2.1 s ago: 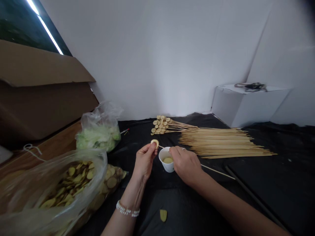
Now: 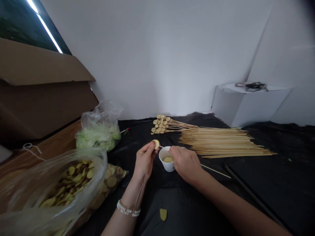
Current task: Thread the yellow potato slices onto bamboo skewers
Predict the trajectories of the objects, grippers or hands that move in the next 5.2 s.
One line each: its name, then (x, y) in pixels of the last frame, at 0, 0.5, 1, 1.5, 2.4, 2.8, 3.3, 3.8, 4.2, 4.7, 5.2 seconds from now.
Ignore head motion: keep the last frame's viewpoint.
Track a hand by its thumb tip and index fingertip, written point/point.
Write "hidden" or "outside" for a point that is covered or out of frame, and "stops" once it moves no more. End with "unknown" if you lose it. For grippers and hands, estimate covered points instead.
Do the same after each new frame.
bamboo skewer: (194, 162) (196, 161) (188, 155) (187, 156) (190, 156) (190, 157) (191, 157) (190, 158) (186, 155) (184, 155) (181, 154)

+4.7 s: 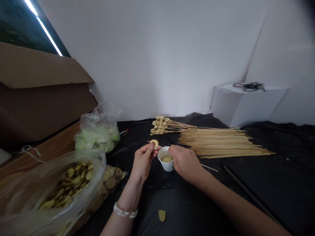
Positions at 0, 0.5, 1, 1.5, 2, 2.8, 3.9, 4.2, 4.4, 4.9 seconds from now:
bamboo skewer: (183, 156) (179, 155) (182, 156) (182, 156) (182, 156) (180, 154) (177, 152) (178, 150) stops
yellow potato slice: (154, 144) (151, 144) (152, 144) (153, 142) (157, 144) (162, 145) (163, 144) (165, 142) stops
left hand: (155, 144)/(157, 144) (152, 143)/(152, 142) (155, 144)/(155, 144) (153, 142)/(151, 138) (157, 144)/(155, 139) (159, 145)/(158, 139) (166, 157)/(168, 153) (167, 155)/(167, 155) (163, 150)/(162, 150) (159, 146)/(157, 139)
right hand: (172, 152)/(171, 155) (171, 153)/(169, 155) (173, 154)/(170, 156) (173, 154)/(170, 155) (174, 155)/(169, 154) (172, 151)/(170, 152) (172, 150)/(168, 149) (174, 149)/(170, 148) (175, 149)/(172, 150) (170, 147)/(169, 147)

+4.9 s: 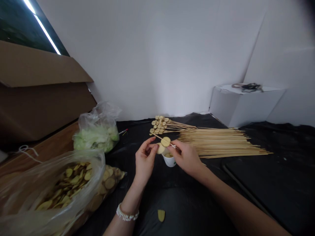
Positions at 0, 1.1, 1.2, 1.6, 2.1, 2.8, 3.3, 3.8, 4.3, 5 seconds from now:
bamboo skewer: (179, 149) (179, 151) (180, 152) (180, 153) (182, 152) (183, 152) stops
yellow potato slice: (166, 142) (161, 144) (161, 144) (160, 146) (162, 147) stops
yellow potato slice: (160, 149) (143, 141) (141, 141) (141, 141) (142, 142) (142, 142) stops
left hand: (159, 146)/(156, 139) (142, 141)/(144, 138) (141, 141)/(143, 138) (141, 141)/(142, 137) (143, 140)/(143, 137) (144, 141)/(144, 138) (146, 141)/(145, 139) (147, 142)/(147, 139) stops
right hand: (169, 147)/(169, 147) (171, 149)/(167, 150) (171, 150)/(167, 150) (170, 150)/(167, 151) (174, 151)/(170, 152) (175, 152)/(171, 154) (175, 153)/(171, 155) (174, 153)/(170, 155) (171, 149)/(169, 152) (173, 151)/(170, 156)

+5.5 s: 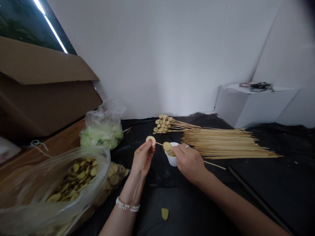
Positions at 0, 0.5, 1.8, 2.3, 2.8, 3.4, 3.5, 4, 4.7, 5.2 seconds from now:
yellow potato slice: (167, 146) (168, 147) (168, 147) (169, 147) (167, 147) (167, 147) (167, 147) (163, 151) stops
yellow potato slice: (151, 141) (152, 141) (154, 141) (154, 141) (153, 142) (153, 142) (153, 142) (150, 147) (145, 147) (144, 147)
left hand: (152, 141)/(153, 141) (154, 141)/(154, 141) (154, 141)/(154, 141) (155, 141)/(155, 142) (153, 142)/(153, 141) (152, 142)/(152, 141) (152, 141)/(152, 141) (146, 140)/(151, 141) (142, 143)/(147, 145) (141, 143)/(146, 146)
right hand: (178, 151)/(175, 156) (178, 152)/(175, 155) (178, 151)/(175, 154) (177, 151)/(175, 154) (175, 151)/(175, 155) (175, 151)/(174, 155) (175, 151)/(175, 155) (174, 155)/(172, 157) (174, 156)/(169, 154) (174, 158)/(168, 155)

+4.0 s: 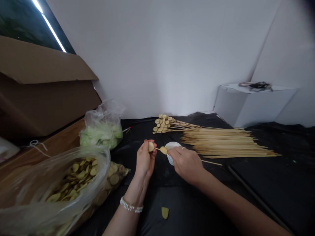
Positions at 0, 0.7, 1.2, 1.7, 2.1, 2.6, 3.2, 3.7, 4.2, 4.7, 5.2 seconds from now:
bamboo skewer: (188, 156) (184, 155) (185, 156) (186, 158) (188, 164) (189, 167) (182, 162) stops
yellow potato slice: (163, 150) (163, 150) (162, 152) (163, 152) (163, 155) (163, 157) (160, 153) stops
left hand: (146, 139)/(151, 141) (142, 143)/(147, 145) (141, 142)/(146, 145) (140, 140)/(147, 145) (142, 141)/(148, 147) (145, 143)/(149, 150) (139, 141)/(149, 144) (141, 142)/(149, 145) (142, 142)/(151, 146) stops
right hand: (174, 154)/(172, 156) (174, 155)/(169, 154) (174, 157)/(168, 155) (174, 158)/(170, 158) (172, 161)/(170, 162) (172, 164)/(169, 164) (170, 158)/(170, 162) (172, 161)/(170, 164) stops

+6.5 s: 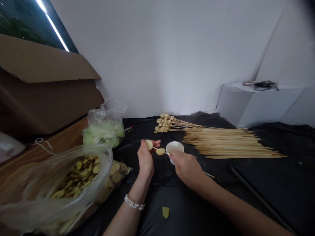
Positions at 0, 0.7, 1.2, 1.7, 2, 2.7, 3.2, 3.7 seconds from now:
yellow potato slice: (149, 144) (151, 145) (152, 145) (153, 145) (153, 145) (154, 145) stops
left hand: (144, 140)/(155, 142) (147, 140)/(157, 143) (148, 140)/(158, 143) (149, 140)/(159, 143) (149, 140)/(159, 144) (150, 140)/(161, 143) (151, 140)/(162, 144) (153, 141)/(164, 143)

